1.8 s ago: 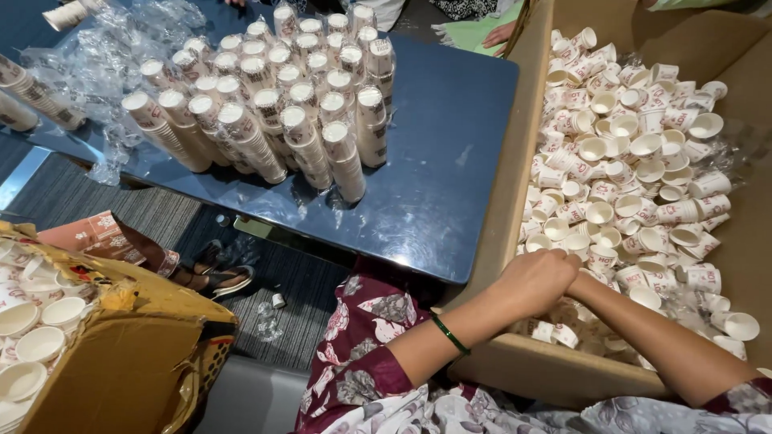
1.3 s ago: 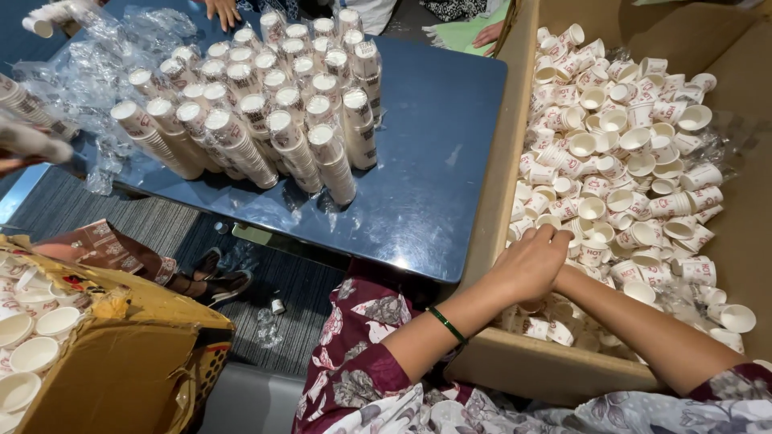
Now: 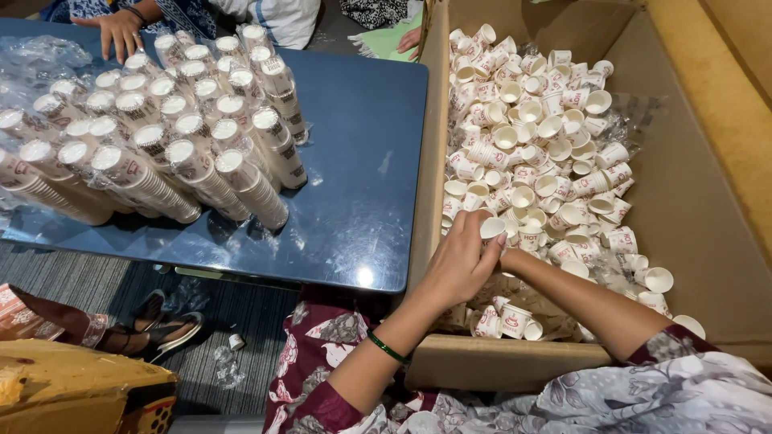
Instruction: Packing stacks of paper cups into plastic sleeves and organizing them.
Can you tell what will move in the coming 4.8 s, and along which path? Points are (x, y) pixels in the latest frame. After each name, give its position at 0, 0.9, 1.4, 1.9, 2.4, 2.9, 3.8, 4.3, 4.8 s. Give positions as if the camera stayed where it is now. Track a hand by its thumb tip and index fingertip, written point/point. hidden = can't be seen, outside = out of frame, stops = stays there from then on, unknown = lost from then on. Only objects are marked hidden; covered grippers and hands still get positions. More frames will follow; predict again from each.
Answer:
stack of white paper cups: (492, 228) (464, 206) (476, 212) (475, 213) (463, 207) (472, 208) (473, 208) (479, 213) (487, 227)
white paper cup: hidden hidden hidden (501, 159) (485, 175) hidden hidden hidden hidden
white paper cup: hidden hidden hidden hidden hidden (527, 176) (494, 177) (488, 207) hidden
left hand: (499, 236)/(484, 214) (467, 221)/(450, 198) (481, 231)/(473, 199) (480, 230)/(471, 198) (468, 220)/(460, 195) (473, 223)/(463, 196) (475, 225)/(464, 202) (486, 231)/(474, 202) (493, 242)/(480, 212)
right hand: (464, 261)/(456, 249) (497, 188)/(492, 163) (497, 194)/(492, 196) (503, 181)/(504, 148) (499, 182)/(467, 169) (515, 179)/(517, 161) (506, 190)/(518, 186) (509, 207)/(507, 198) (487, 251)/(476, 244)

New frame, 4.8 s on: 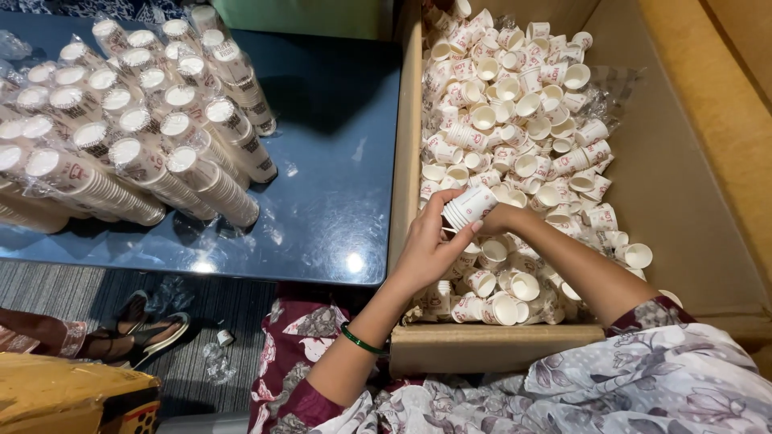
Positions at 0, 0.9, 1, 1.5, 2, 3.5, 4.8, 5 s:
white paper cup: hidden hidden (464, 186) (474, 167) (470, 186) hidden hidden hidden
left hand: (475, 223)/(461, 193) (479, 225)/(467, 197) (479, 226)/(465, 199) (473, 217)/(457, 194) (468, 209)/(452, 188) (480, 224)/(467, 209) (466, 210)/(453, 194) (465, 208)/(455, 195)
right hand: (473, 231)/(462, 225) (470, 212)/(471, 198) (471, 191)/(469, 178) (500, 170)/(496, 161) (484, 193)/(487, 178) (470, 190)/(476, 177) (473, 175)/(470, 140) (486, 162)/(473, 144)

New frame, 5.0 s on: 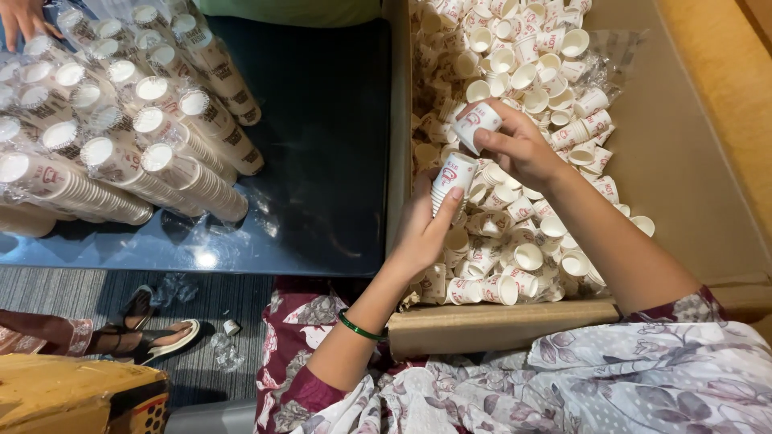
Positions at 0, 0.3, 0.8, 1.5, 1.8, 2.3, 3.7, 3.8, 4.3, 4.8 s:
white paper cup: (476, 124) (459, 165) hidden hidden hidden hidden hidden hidden hidden hidden
white paper cup: hidden hidden hidden (450, 162) (467, 136) (468, 162) hidden hidden hidden hidden
left hand: (459, 189)/(449, 176) (457, 188)/(449, 178) (458, 191)/(447, 176) (467, 196)/(456, 173) (459, 187)/(450, 172) (460, 187)/(453, 169) (457, 192)/(436, 152) (459, 195)/(442, 157) (464, 199)/(452, 165) (462, 195)/(449, 162)
right hand: (480, 139)/(466, 120) (462, 179)/(444, 161) (457, 217)/(446, 207) (460, 166)/(472, 163) (499, 143)/(501, 141) (482, 126)/(473, 122) (481, 139)/(464, 131) (478, 147)/(467, 142) (491, 159)/(489, 140) (491, 146)/(458, 141)

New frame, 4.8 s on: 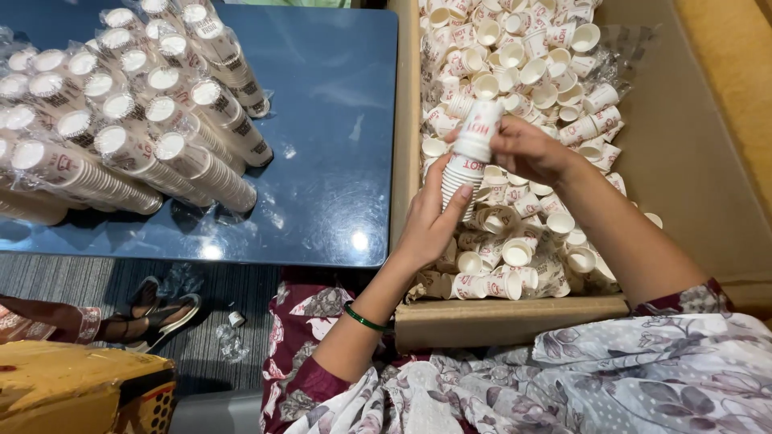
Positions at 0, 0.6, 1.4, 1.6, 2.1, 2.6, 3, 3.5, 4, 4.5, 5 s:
stack of white paper cups: (463, 178) (470, 165) (479, 168) (474, 167) (476, 164) (485, 163) (491, 170) (494, 157) (495, 161) (499, 154) (487, 159)
white paper cup: hidden hidden (499, 106) (488, 113) (488, 133) hidden hidden hidden hidden hidden hidden
white paper cup: hidden hidden hidden hidden hidden hidden (538, 114) (511, 126) hidden hidden hidden
white paper cup: hidden hidden hidden hidden hidden hidden hidden hidden hidden (532, 90) (501, 123)
left hand: (467, 186)/(454, 154) (468, 188)/(455, 139) (473, 189)/(466, 142) (470, 186)/(454, 141) (469, 187)/(455, 144) (476, 190)/(467, 145) (482, 196)/(473, 151) (479, 196)/(468, 145) (479, 197)/(472, 143) (483, 197)/(476, 141) (488, 193)/(463, 144)
right hand: (495, 139)/(463, 134) (496, 216)/(476, 201) (517, 120)/(522, 108) (544, 111)/(525, 114) (511, 115)/(506, 103) (479, 174)/(477, 159) (558, 105)/(532, 107) (516, 148)/(500, 143) (504, 152)/(497, 136) (555, 76)/(508, 86) (507, 118)/(471, 127)

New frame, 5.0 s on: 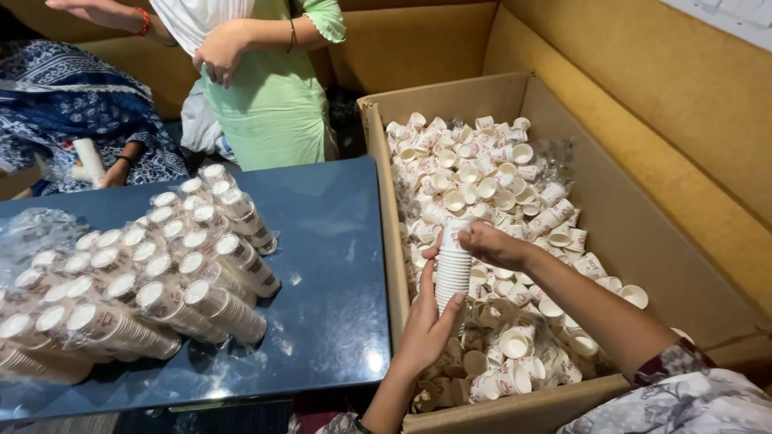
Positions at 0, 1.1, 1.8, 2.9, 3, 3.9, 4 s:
right hand: (460, 233)/(437, 241) (482, 309)/(484, 307) (513, 269)/(493, 264) (476, 200)/(464, 205) (461, 218)/(458, 222) (485, 311)/(496, 311) (494, 315)/(504, 311)

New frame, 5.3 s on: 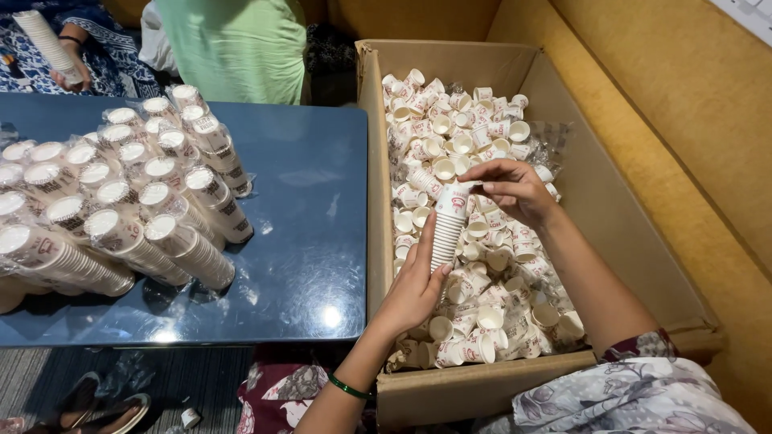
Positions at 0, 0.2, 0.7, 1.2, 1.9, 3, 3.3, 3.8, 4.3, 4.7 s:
stack of white paper cups: (448, 229) (452, 230) (454, 233) (456, 233) (456, 235) (428, 226) (410, 222) (330, 241) (353, 245) (363, 244)
clear plastic sleeve: (550, 137) (550, 137) (550, 137) (550, 137) (550, 137) (550, 137) (550, 137) (550, 137) (537, 130) (475, 74)
left hand: (447, 264)/(429, 211) (449, 267)/(437, 214) (449, 270)/(440, 217) (449, 270)/(442, 218) (449, 273)/(442, 218) (435, 266)/(414, 217) (424, 262)/(397, 217) (351, 261)/(313, 239) (357, 266)/(336, 235) (370, 264)/(347, 236)
right hand: (485, 192)/(473, 179) (475, 226)/(464, 219) (491, 249)/(479, 243) (491, 242)/(487, 239) (494, 191)/(490, 189) (491, 195)/(494, 172) (524, 193)/(526, 171) (540, 191)/(549, 170) (545, 148)/(557, 137) (519, 111)/(515, 107)

